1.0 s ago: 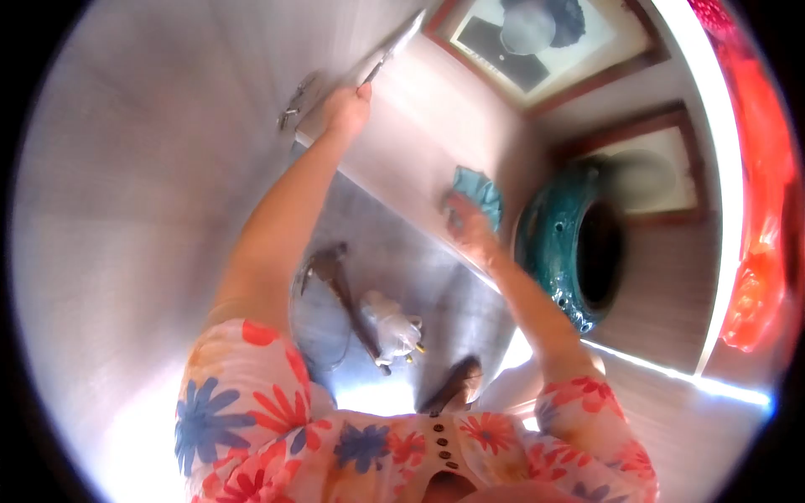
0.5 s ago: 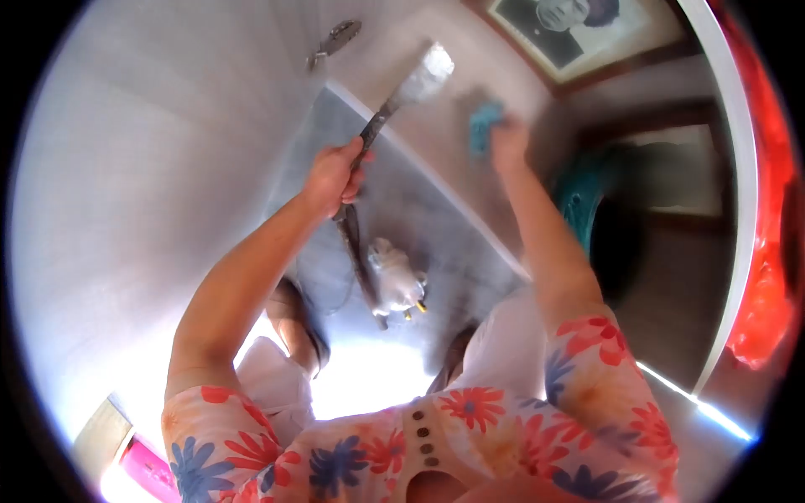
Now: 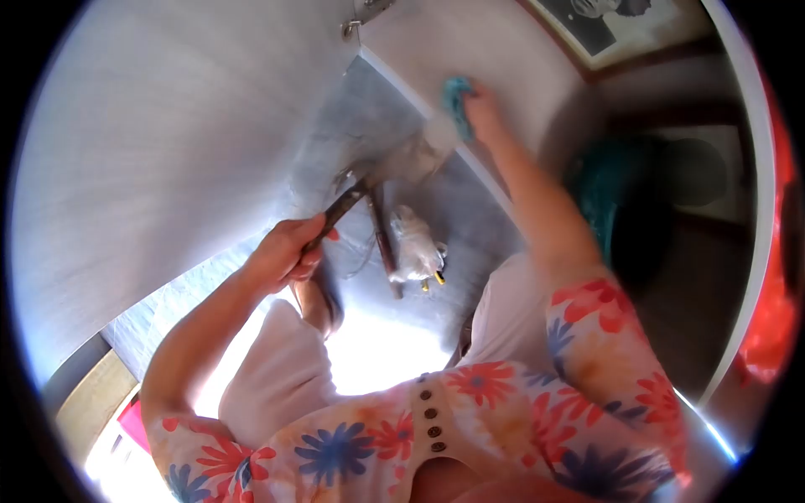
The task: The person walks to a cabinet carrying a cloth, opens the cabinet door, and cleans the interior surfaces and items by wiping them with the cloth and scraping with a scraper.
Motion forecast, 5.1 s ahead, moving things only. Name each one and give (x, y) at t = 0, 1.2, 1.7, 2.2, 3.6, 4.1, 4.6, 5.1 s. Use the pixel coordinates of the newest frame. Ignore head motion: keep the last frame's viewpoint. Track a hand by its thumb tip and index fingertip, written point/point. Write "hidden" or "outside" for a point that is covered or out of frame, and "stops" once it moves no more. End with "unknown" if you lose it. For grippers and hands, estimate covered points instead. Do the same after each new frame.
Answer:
teal cleaning cloth: (458, 103) (496, 113) stops
long metal scraper blade: (381, 175) (365, 193) (362, 204) (343, 203) (327, 208) (330, 203) (335, 201) (309, 201)
left hand: (317, 214)/(332, 240) (300, 246)/(312, 256) (298, 254)/(309, 264) (284, 254)/(293, 266) (269, 249)/(279, 267) (279, 236)/(277, 241) (272, 238)/(260, 223) (235, 310)/(242, 290)
right hand: (462, 89)/(458, 83) (423, 139)/(430, 136) (420, 152)/(420, 154) (415, 173)/(419, 180) (425, 230)/(424, 231) (413, 234)/(410, 226) (418, 228)/(410, 221) (564, 226)/(562, 212)

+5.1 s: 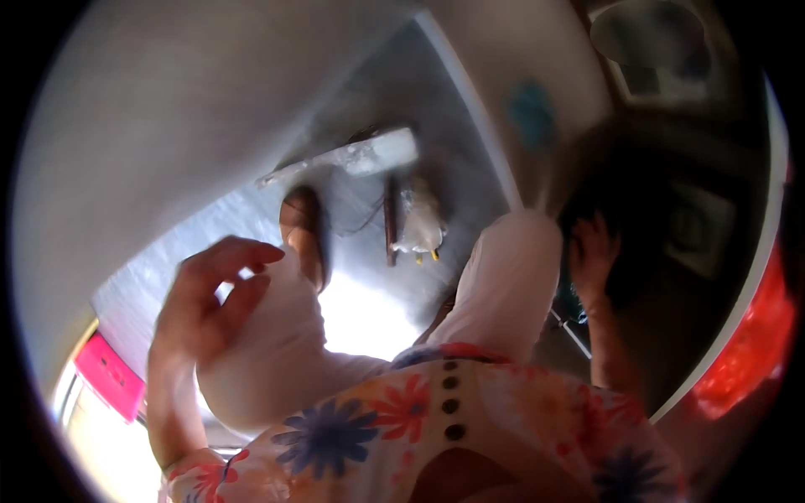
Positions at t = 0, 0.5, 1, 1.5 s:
left hand: (264, 276)/(274, 253) (423, 244)/(417, 229) (411, 255)/(407, 232) (358, 342)/(368, 326)
right hand: (574, 242)/(576, 229) (563, 250)/(565, 233) (564, 260)/(570, 237) (476, 337)/(489, 332)

